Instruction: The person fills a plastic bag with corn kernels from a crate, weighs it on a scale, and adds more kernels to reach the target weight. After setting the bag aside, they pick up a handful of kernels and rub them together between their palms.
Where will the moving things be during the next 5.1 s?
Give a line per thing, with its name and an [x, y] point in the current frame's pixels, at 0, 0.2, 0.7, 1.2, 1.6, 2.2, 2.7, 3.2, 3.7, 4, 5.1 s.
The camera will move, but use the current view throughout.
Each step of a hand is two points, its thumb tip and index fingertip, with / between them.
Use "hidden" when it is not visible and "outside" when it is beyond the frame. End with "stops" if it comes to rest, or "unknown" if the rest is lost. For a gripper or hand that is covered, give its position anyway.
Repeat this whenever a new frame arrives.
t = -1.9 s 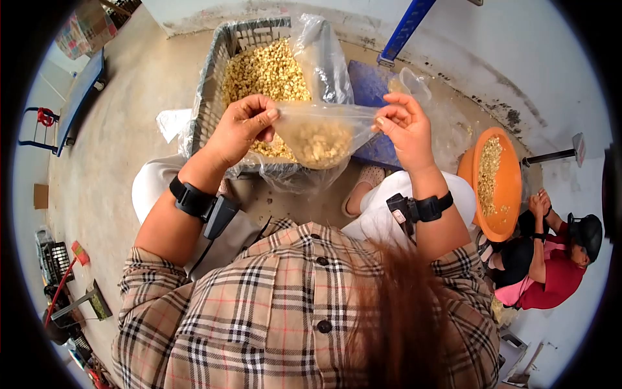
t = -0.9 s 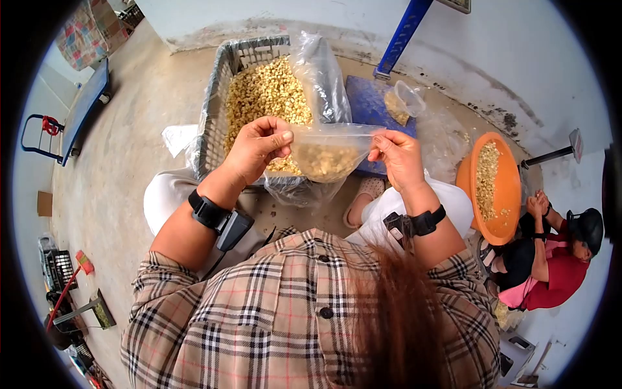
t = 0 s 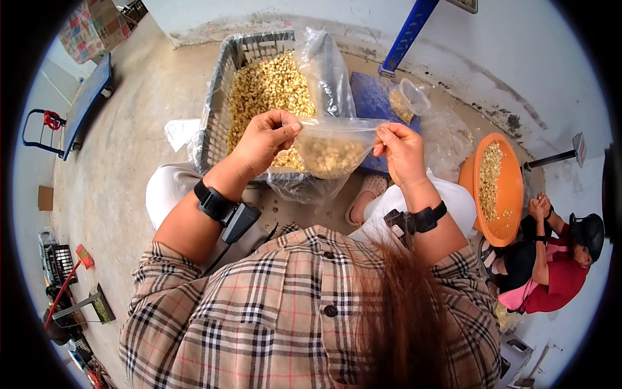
clear zip bag of corn kernels: [333, 148] [334, 149] [333, 148] [329, 152] [328, 151] [328, 159] [332, 158] [332, 156] [336, 156] [333, 155] [339, 159]
left hand: [298, 127]/[296, 128] [303, 133]/[302, 129] [305, 130]/[303, 130] [310, 138]/[309, 135] [311, 132]/[309, 131] [347, 140]/[343, 134] [332, 139]/[329, 133] [317, 139]/[319, 134] [305, 139]/[307, 132] [286, 134]/[286, 128] [321, 134]/[325, 133]
right hand: [381, 130]/[377, 130] [374, 134]/[372, 132] [372, 132]/[370, 132] [360, 138]/[361, 135] [360, 137]/[359, 138] [361, 134]/[356, 134] [358, 139]/[359, 142] [360, 142]/[361, 143] [365, 142]/[365, 140] [369, 142]/[369, 143] [343, 136]/[348, 129]

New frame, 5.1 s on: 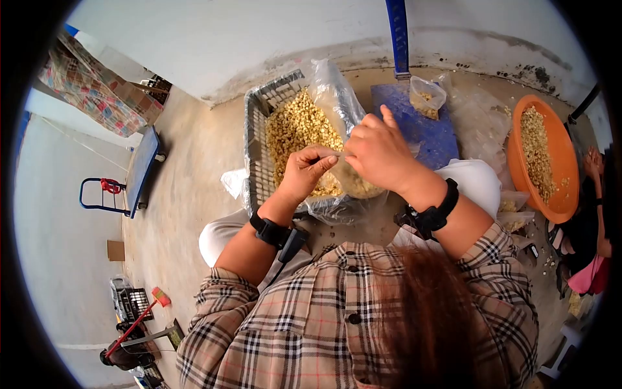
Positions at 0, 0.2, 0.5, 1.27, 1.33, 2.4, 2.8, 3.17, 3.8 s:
clear zip bag of corn kernels: [356, 179] [357, 182] [353, 176] [350, 169] [350, 168] [348, 175] [345, 172] [351, 169] [363, 157]
left hand: [334, 161]/[339, 158] [333, 162]/[337, 161] [327, 161]/[326, 164] [311, 158]/[313, 159] [311, 157]/[313, 158] [338, 163]/[336, 157] [296, 164]/[294, 158] [316, 164]/[319, 151] [300, 147]/[302, 135]
right hand: [353, 158]/[355, 150] [349, 156]/[353, 155] [368, 159]/[372, 159] [411, 144]/[407, 136] [402, 149]/[396, 137] [372, 148]/[382, 152] [379, 148]/[387, 152] [380, 149]/[383, 149] [367, 130]/[376, 133]

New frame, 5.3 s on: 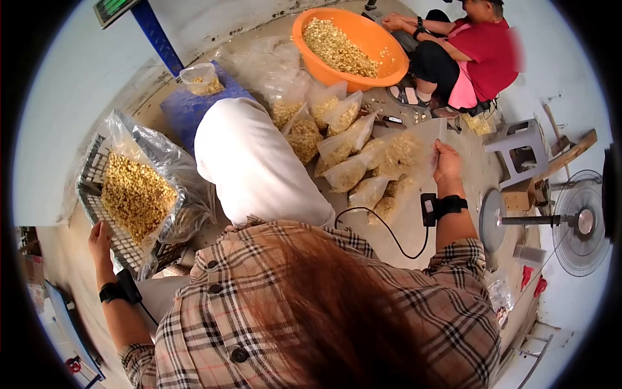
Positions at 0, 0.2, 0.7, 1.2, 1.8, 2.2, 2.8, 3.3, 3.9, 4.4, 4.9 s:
clear zip bag of corn kernels: [406, 149] [406, 143] [448, 193] [417, 221] [414, 202] [413, 202] [407, 208] hidden hidden hidden hidden
left hand: [103, 222]/[104, 221] [102, 227]/[103, 226] [100, 221]/[99, 220] [98, 227]/[97, 226] [99, 242]/[99, 241] [104, 239]/[104, 238] [110, 225]/[113, 229] [117, 239]/[116, 234] [78, 269]/[77, 259] [55, 303]/[56, 289] [51, 302]/[55, 288]
right hand: [436, 140]/[435, 143] [437, 135]/[435, 138] [468, 184]/[467, 190] [437, 216]/[438, 220] [423, 201]/[423, 201] [422, 204]/[422, 199] [416, 105]/[416, 102] [98, 160]/[98, 164] [122, 211]/[117, 206] [144, 227]/[142, 216] [162, 245]/[156, 228]

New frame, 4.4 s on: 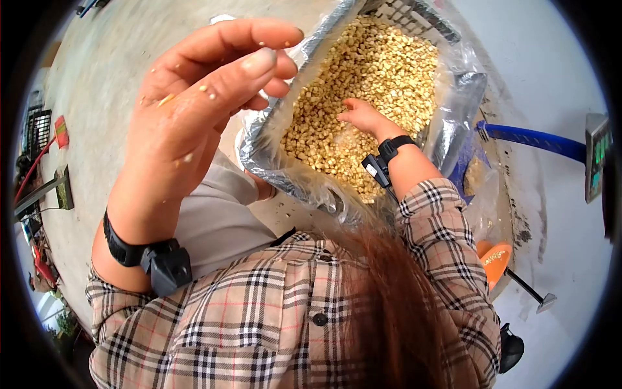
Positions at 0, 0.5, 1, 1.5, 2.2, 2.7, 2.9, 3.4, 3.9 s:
handful of corn kernels: hidden hidden [315, 163] [324, 159] [396, 109] [449, 113] [458, 118] [439, 142] [415, 138]
left hand: [256, 53]/[289, 38] [260, 39]/[286, 27] [273, 22]/[300, 15] [300, 8]/[322, 1] [380, 72]/[373, 79] [421, 52]/[452, 77] [439, 62]/[453, 83] [429, 81]/[447, 102] [396, 79]/[420, 95]
right hand: [338, 117]/[344, 102] [318, 141]/[328, 117] [308, 172]/[313, 152] [318, 167]/[311, 156] [415, 107]/[409, 82] [446, 151]/[461, 101] [455, 155]/[481, 115] [459, 156]/[472, 137] [443, 140]/[454, 136]

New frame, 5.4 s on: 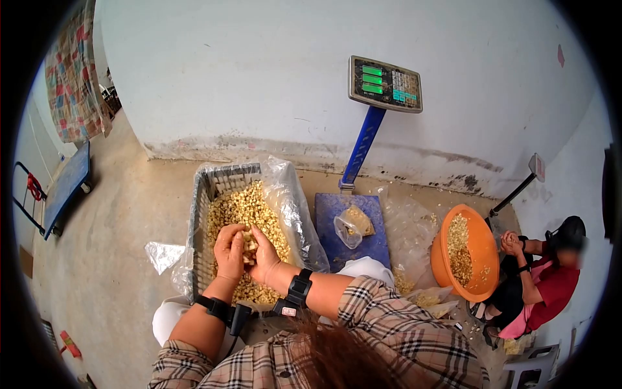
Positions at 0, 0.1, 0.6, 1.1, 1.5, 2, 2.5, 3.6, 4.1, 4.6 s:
handful of corn kernels: [248, 245] [250, 245] [244, 237] [236, 251] [241, 255] [243, 262] stops
left hand: [239, 234]/[242, 230] [243, 236]/[244, 229] [219, 227]/[226, 214] [218, 232]/[237, 230] [216, 229]/[245, 229] [240, 240]/[252, 241] [226, 233]/[250, 239] [240, 239]/[247, 242] stops
right hand: [255, 225]/[239, 233] [256, 225]/[242, 234] [254, 220]/[240, 221] [230, 251]/[225, 238] [234, 255]/[233, 247] [238, 262]/[239, 256] [238, 258]/[239, 255] [240, 259]/[244, 257] [238, 259]/[243, 259] [235, 261]/[241, 259]

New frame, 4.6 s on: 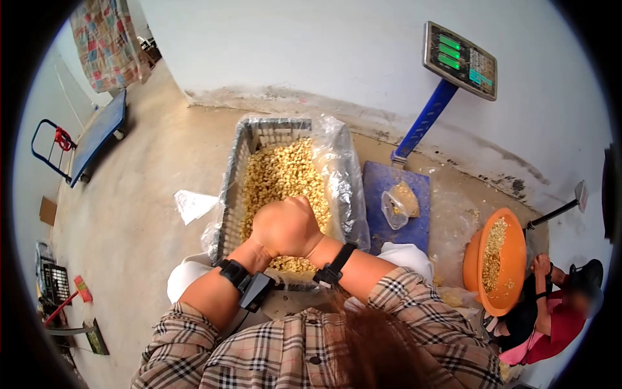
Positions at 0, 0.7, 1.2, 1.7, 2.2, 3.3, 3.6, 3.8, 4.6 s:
handful of corn kernels: [280, 229] [279, 229] [276, 227] [278, 211] [293, 211] [283, 234] [284, 239] [284, 239] [283, 233]
left hand: [280, 200]/[292, 207] [281, 207]/[290, 211] [261, 192]/[282, 193] [260, 190]/[277, 189] [284, 204]/[270, 175] [262, 201]/[295, 203] [286, 210]/[299, 212] [286, 209]/[301, 213] [284, 210]/[294, 213]
right hand: [271, 228]/[278, 226] [272, 226]/[278, 224] [268, 230]/[261, 214] [302, 191]/[285, 191] [311, 186]/[286, 189] [276, 233]/[277, 224] [277, 235]/[280, 228] [280, 237]/[282, 231] [277, 232]/[283, 232]

